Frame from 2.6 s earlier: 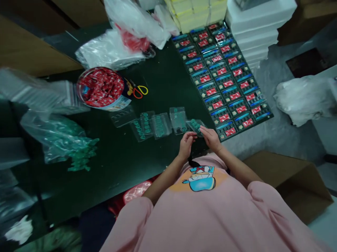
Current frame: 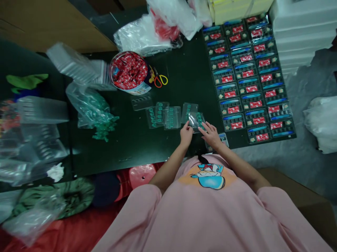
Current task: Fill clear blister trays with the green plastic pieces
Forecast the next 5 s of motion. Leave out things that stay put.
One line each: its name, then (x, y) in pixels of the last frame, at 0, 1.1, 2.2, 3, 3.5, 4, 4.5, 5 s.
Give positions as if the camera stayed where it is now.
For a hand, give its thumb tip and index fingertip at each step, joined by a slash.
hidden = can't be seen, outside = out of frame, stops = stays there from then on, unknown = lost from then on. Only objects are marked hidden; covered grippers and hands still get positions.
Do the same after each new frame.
clear blister tray with green pieces: (197, 122) (232, 123) (229, 122) (217, 142) stops
clear blister tray with green pieces: (189, 112) (189, 112) (189, 112) (189, 112) (189, 112) (201, 117) (229, 112) (230, 108)
blister pack with blue pen and red packet: (234, 123) (234, 123) (230, 123) (217, 143) stops
left hand: (192, 128)/(190, 121) (226, 124)/(224, 120) (224, 121)/(218, 118) (205, 140)/(200, 135) (193, 124)/(193, 125) (200, 126)/(199, 125) (219, 111)/(216, 107) (221, 109)/(220, 104)
right hand: (205, 135)/(199, 129) (243, 127)/(246, 119) (241, 120)/(241, 114) (227, 136)/(226, 131) (209, 127)/(206, 123) (206, 123)/(202, 123) (238, 119)/(238, 113) (238, 112)/(239, 104)

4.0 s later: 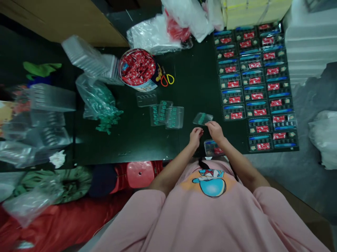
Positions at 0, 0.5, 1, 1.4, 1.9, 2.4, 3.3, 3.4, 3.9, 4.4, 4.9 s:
clear blister tray with green pieces: (203, 119) (232, 117) (233, 113) (231, 113) (225, 118) (226, 118) (218, 144) (218, 145) (216, 144) stops
clear blister tray with green pieces: (175, 118) (175, 118) (175, 118) (175, 118) (175, 118) (175, 118) (175, 118) (175, 118) (175, 116) (202, 115) (219, 99)
blister pack with blue pen and red packet: (234, 113) (234, 113) (234, 113) (232, 113) (226, 118) (227, 119) (218, 145) (218, 145) (216, 144) stops
left hand: (201, 128)/(201, 128) (222, 115)/(219, 111) (224, 113)/(223, 108) unknown
right hand: (208, 126)/(203, 126) (240, 125)/(241, 119) (241, 118)/(242, 110) (238, 118)/(239, 111) (236, 119)/(236, 113) (238, 114)/(235, 112) (227, 140)/(228, 136) (227, 140)/(228, 136) (228, 134)/(228, 129) (202, 119)/(203, 116) (224, 109)/(227, 99)

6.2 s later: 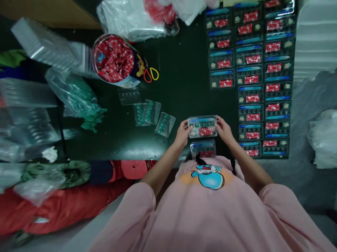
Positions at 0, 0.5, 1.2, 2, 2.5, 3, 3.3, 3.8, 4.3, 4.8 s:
clear blister tray with green pieces: (202, 127) (205, 149) (202, 148) (202, 148) (202, 148) (202, 148) (202, 148) hidden hidden hidden
clear blister tray with green pieces: (165, 125) (165, 125) (173, 117) (215, 90) (219, 79) (205, 105) (201, 130) (204, 146) stops
clear blister tray with green pieces: (151, 112) (151, 112) (151, 112) (151, 112) (151, 112) (151, 112) (151, 112) (151, 112) (151, 113) (171, 109)
blister pack with blue pen and red packet: (202, 127) (205, 150) (202, 148) (202, 148) (202, 148) (202, 148) (202, 148) hidden hidden hidden
blister pack with blue pen and red packet: (222, 80) (222, 80) (222, 80) (222, 80) (219, 80) (205, 106) (201, 131) (204, 147) stops
left hand: (194, 126)/(190, 121) (196, 150)/(195, 143) (178, 129)/(179, 124) (204, 91)/(203, 87) unknown
right hand: (215, 125)/(215, 117) (215, 149)/(216, 141) (198, 127)/(200, 125) (225, 91)/(227, 85) (228, 81)/(228, 74) (215, 102)/(217, 97) (215, 128)/(215, 117) (215, 146)/(217, 136) (217, 126)/(217, 119) (216, 69)/(217, 59)

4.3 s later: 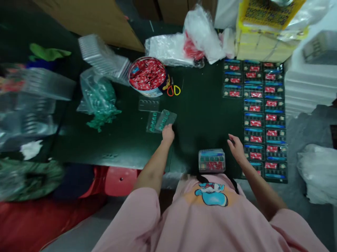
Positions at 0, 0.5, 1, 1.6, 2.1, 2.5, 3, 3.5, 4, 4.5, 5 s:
clear blister tray with green pieces: (166, 121) (188, 120) (197, 114) (215, 110) (224, 119) (221, 118) (222, 116) (221, 118) (221, 133) (213, 159) (211, 159)
blister pack with blue pen and red packet: (232, 92) (231, 91) (226, 98) (227, 115) (227, 115) (223, 117) (223, 116) (222, 118) (221, 133) (213, 160) (211, 159)
blister pack with blue pen and red packet: (233, 79) (233, 79) (227, 84) (218, 102) stops
left hand: (172, 130)/(173, 125) (186, 130)/(186, 126) (195, 126)/(192, 122) (217, 123)/(214, 123) (213, 121)/(211, 118) (212, 120)/(210, 116) (213, 117)/(211, 114) (212, 119)/(209, 116) (211, 133)/(208, 127) (201, 158)/(198, 150) (163, 132)/(163, 126)
right hand: (229, 140)/(228, 134) (228, 95)/(230, 89) (227, 92)/(225, 87) (226, 121)/(222, 120) (234, 120)/(232, 117) (232, 117)/(231, 113) (232, 114)/(232, 111) (230, 116)/(230, 112) (232, 132)/(232, 124) (225, 156)/(223, 148) (226, 146)/(225, 139)

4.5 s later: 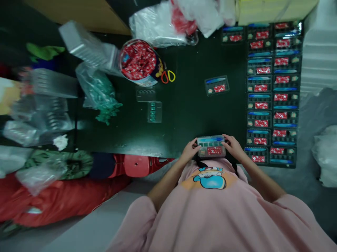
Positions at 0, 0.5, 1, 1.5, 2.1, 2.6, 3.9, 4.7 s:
clear blister tray with green pieces: (155, 112) (154, 112) (196, 101) (214, 93) (215, 87) (213, 106) (212, 146) (208, 147)
blister pack with blue pen and red packet: (217, 86) (217, 86) (217, 86) (217, 86) (215, 87) (213, 106) (212, 146) (208, 148)
left hand: (199, 145)/(197, 138) (162, 122)/(162, 116) (195, 115)/(195, 108) (203, 90)/(204, 89) (206, 90)/(204, 86) (203, 107)/(201, 102) (204, 145)/(200, 136) (202, 144)/(202, 137)
right hand: (223, 143)/(222, 135) (224, 133)/(223, 126) (208, 108)/(206, 110) (225, 92)/(228, 85) (224, 84)/(225, 79) (226, 100)/(225, 94) (225, 133)/(218, 132) (201, 137)/(208, 142)

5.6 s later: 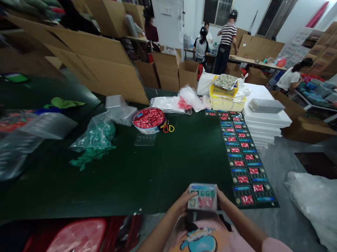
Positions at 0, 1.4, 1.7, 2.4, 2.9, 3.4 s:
clear blister tray with green pieces: (202, 197) outside outside outside outside outside
blister pack with blue pen and red packet: (202, 198) outside outside outside outside outside
left hand: (197, 193)/(197, 188) outside outside outside outside outside
right hand: (213, 183)/(209, 191) outside outside outside outside outside

